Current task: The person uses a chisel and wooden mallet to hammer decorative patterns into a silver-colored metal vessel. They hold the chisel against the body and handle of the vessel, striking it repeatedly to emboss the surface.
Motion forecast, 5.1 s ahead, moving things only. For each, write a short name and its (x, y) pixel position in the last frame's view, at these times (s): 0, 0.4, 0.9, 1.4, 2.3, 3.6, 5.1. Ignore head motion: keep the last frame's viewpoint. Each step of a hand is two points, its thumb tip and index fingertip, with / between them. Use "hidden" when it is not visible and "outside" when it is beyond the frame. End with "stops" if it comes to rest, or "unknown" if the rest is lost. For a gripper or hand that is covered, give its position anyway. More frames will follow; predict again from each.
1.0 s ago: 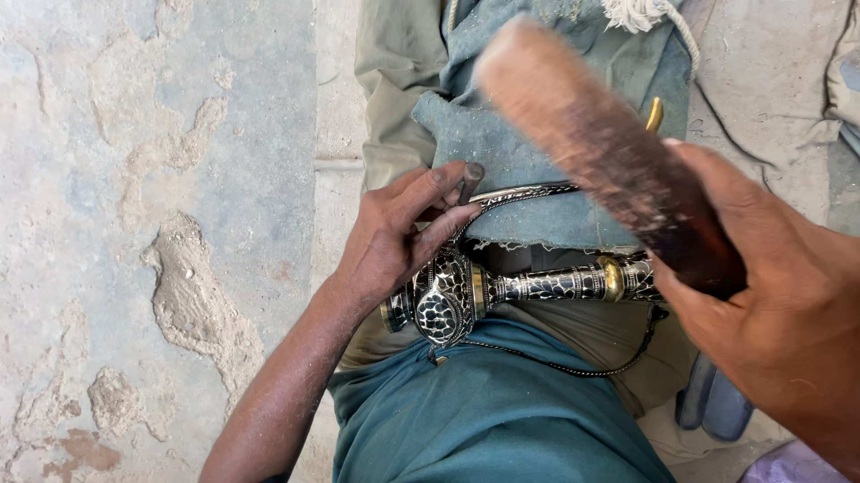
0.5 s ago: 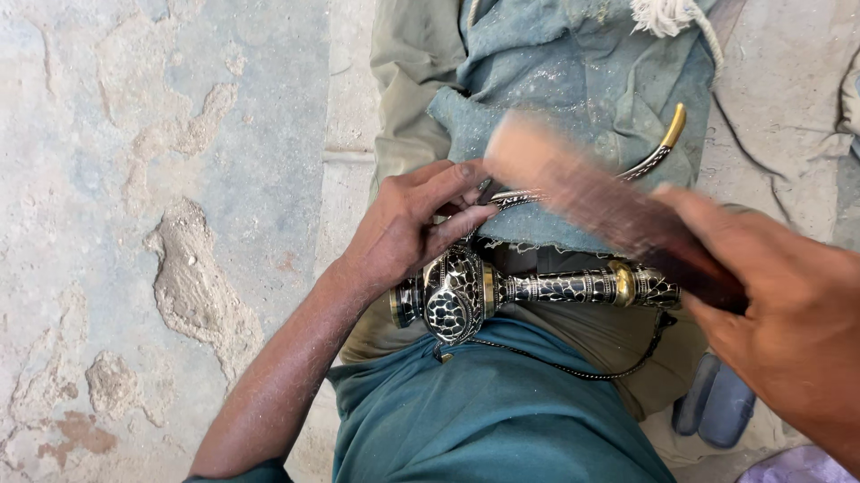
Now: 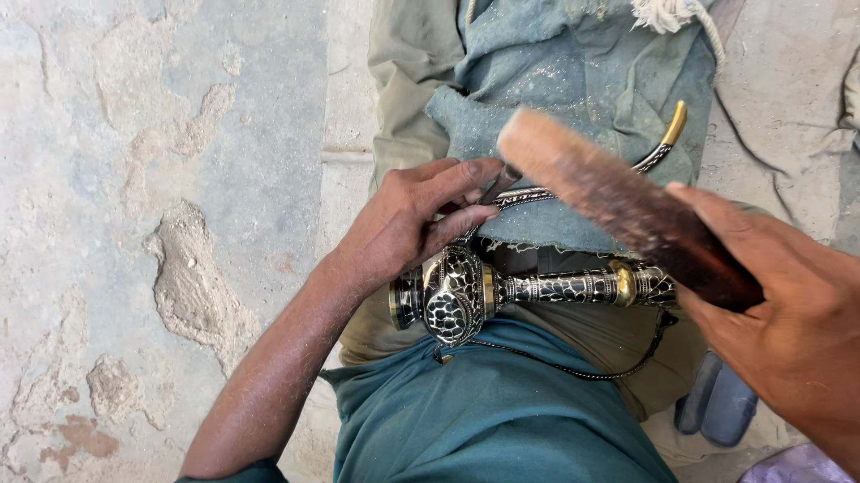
wooden mallet: (629, 211) (634, 217) (753, 162) (646, 163) (641, 191) (638, 231) (645, 207)
small metal chisel: (497, 185) (500, 187) (481, 177) (477, 183) (490, 187) (495, 200) (504, 180)
left hand: (494, 215)/(504, 166) (495, 216)/(511, 169) (485, 214)/(488, 165) (480, 216)/(476, 166) (485, 224)/(486, 172) (490, 224)/(506, 179) (503, 210)/(502, 157)
right hand: (673, 271)/(687, 187) (671, 273)/(692, 188) (707, 275)/(721, 242) (679, 278)/(686, 178) (682, 274)/(690, 186) (681, 283)/(698, 219) (710, 266)/(727, 168)

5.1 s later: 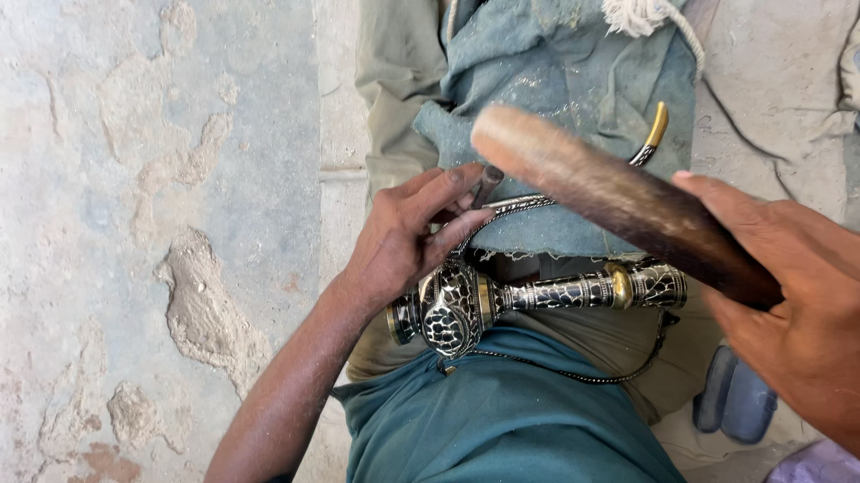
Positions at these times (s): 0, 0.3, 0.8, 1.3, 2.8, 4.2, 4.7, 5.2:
wooden mallet: (625, 205) (672, 161) (779, 152) (792, 158) (815, 284) (684, 143) (622, 220) (639, 216)
small metal chisel: (485, 188) (491, 183) (495, 183) (500, 188) (486, 165) (505, 181) (490, 181) (518, 187)
left hand: (487, 217)/(482, 165) (488, 221)/(488, 168) (483, 222)/(493, 170) (489, 226)/(500, 179) (491, 208)/(492, 153) (502, 214)/(507, 162) (503, 216)/(511, 171) (506, 216)/(526, 169)
right hand: (693, 260)/(699, 163) (690, 268)/(706, 185) (692, 280)/(699, 206) (697, 296)/(703, 214) (727, 275)/(755, 256) (682, 259)/(720, 239) (665, 291)/(703, 266) (657, 286)/(696, 261)

